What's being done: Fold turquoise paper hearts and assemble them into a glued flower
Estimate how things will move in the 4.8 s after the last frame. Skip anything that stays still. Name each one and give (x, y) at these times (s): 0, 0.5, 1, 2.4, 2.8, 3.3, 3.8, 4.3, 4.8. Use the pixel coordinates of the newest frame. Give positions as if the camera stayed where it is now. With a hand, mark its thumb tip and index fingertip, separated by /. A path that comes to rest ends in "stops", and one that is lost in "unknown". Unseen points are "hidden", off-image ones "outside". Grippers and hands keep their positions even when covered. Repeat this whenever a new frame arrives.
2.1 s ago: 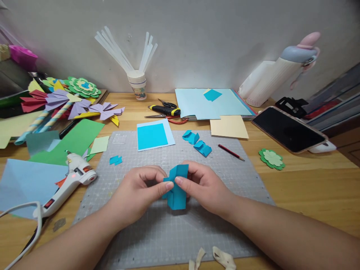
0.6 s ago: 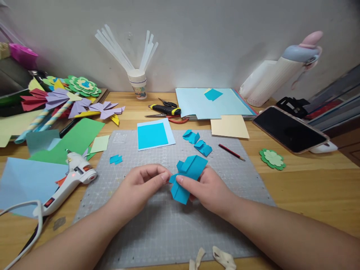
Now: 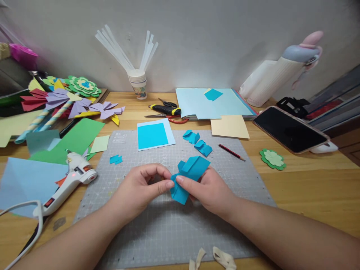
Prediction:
folded turquoise paper piece: (188, 178) (188, 178) (187, 179) (183, 180) (180, 188) (186, 174) (183, 175) (184, 176) (183, 181)
left hand: (174, 182)/(170, 184) (174, 181)/(171, 185) (174, 181)/(168, 187) (171, 187)/(168, 192) (170, 193)/(163, 199) (171, 176)/(171, 184) (174, 180)/(170, 186) (173, 178)/(169, 188) (174, 184)/(166, 194)
right hand: (175, 178)/(187, 187) (176, 177)/(188, 188) (176, 179)/(183, 188) (176, 190)/(183, 196) (177, 198)/(186, 204) (175, 180)/(184, 192) (175, 183)/(176, 190) (176, 183)/(177, 190) (172, 190)/(182, 199)

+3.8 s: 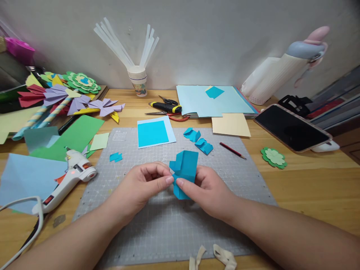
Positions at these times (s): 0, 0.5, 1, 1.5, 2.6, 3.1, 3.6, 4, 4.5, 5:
folded turquoise paper piece: (184, 173) (185, 174) (184, 179) (184, 180) (188, 183) (187, 186) (187, 186) (186, 187) (187, 194) (187, 192)
left hand: (174, 178)/(170, 184) (174, 176)/(169, 186) (175, 182)/(167, 192) (175, 185)/(166, 198) (172, 173)/(171, 182) (177, 181)/(172, 185) stops
right hand: (176, 181)/(176, 188) (177, 181)/(177, 188) (174, 187)/(183, 197) (174, 189)/(184, 199) (177, 178)/(185, 186) (176, 182)/(184, 191) (176, 181)/(185, 192) (176, 182)/(183, 193) (174, 186)/(184, 196) (175, 184)/(185, 196)

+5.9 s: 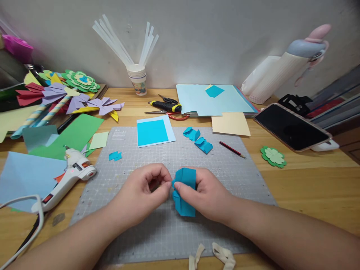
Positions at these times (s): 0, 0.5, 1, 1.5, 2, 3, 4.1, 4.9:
folded turquoise paper piece: (185, 192) (182, 192) (183, 188) (183, 188) (182, 189) (183, 198) (179, 176) (173, 182)
left hand: (172, 184)/(168, 189) (169, 186)/(166, 191) (173, 176)/(173, 179) (173, 174)/(174, 181) (175, 176)/(169, 185) (174, 185)/(162, 199) (166, 173)/(162, 175) (171, 172)/(169, 180)
right hand: (175, 186)/(185, 196) (174, 190)/(186, 198) (174, 179)/(181, 189) (175, 178)/(181, 188) (174, 182)/(178, 191) (174, 188)/(181, 198) (188, 153)/(183, 167) (175, 179)/(178, 179)

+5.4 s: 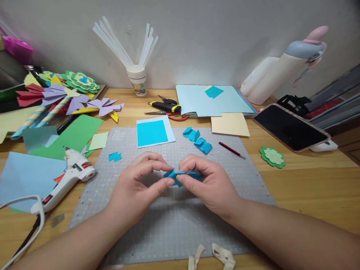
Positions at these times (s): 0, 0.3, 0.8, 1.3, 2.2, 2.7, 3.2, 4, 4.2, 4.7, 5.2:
folded turquoise paper piece: (179, 177) (179, 177) (161, 161) (180, 166) (171, 159) (171, 162) (170, 163) (170, 164) (170, 170) (162, 169) (163, 172)
left hand: (169, 177)/(172, 173) (167, 179)/(172, 178) (152, 178)/(162, 171) (167, 177)/(170, 175) (170, 171)/(161, 178) (177, 177)/(170, 175) (176, 179)/(171, 185) (176, 178)/(170, 183) (176, 176)/(172, 171) (175, 179)/(174, 187) (176, 181)/(174, 187)
right hand: (178, 177)/(182, 179) (176, 181)/(180, 183) (186, 160)/(183, 175) (179, 167)/(178, 188) (171, 178)/(176, 182) (173, 180)/(182, 184) (173, 180)/(183, 186) (175, 176)/(186, 184) (176, 182)/(187, 187) (176, 180)/(181, 192) (174, 182)/(182, 194)

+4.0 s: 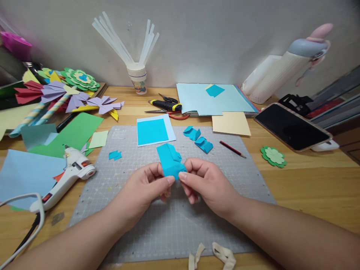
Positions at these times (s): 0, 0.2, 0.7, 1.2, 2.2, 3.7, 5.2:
folded turquoise paper piece: (171, 163) (170, 169) (163, 168) (163, 170) (170, 170) (179, 181) (174, 170)
left hand: (177, 176)/(171, 182) (177, 175)/(173, 170) (176, 178)/(175, 186) (177, 179)/(174, 186) (170, 167)/(167, 169) (167, 169)/(172, 178) (171, 170)/(162, 159)
right hand: (176, 175)/(187, 183) (176, 181)/(188, 186) (176, 179)/(182, 191) (175, 181)/(183, 193) (182, 170)/(188, 180) (181, 178)/(187, 182) (173, 184)/(170, 178)

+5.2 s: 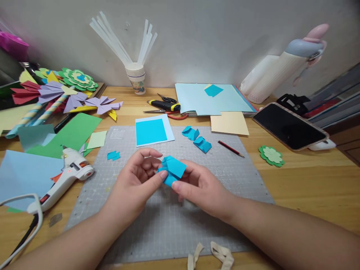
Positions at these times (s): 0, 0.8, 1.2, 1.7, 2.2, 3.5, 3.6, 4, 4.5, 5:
folded turquoise paper piece: (172, 170) (166, 175) (170, 173) (167, 172) (167, 173) (167, 179) (166, 180) (165, 170) (166, 174) (173, 185)
left hand: (169, 170)/(161, 159) (176, 180)/(168, 165) (173, 173)/(166, 180) (171, 173)/(167, 178) (172, 175)/(163, 183) (173, 177)/(166, 182) (173, 178)/(166, 184) (167, 169)/(162, 174) (170, 172)/(161, 179) (175, 181)/(164, 189)
right hand: (171, 184)/(168, 178) (171, 179)/(180, 182) (175, 175)/(184, 178) (174, 172)/(178, 177) (173, 172)/(179, 181) (176, 183)/(185, 186) (176, 182)/(185, 186) (173, 174)/(177, 180) (172, 175)/(174, 183) (177, 179)/(188, 188)

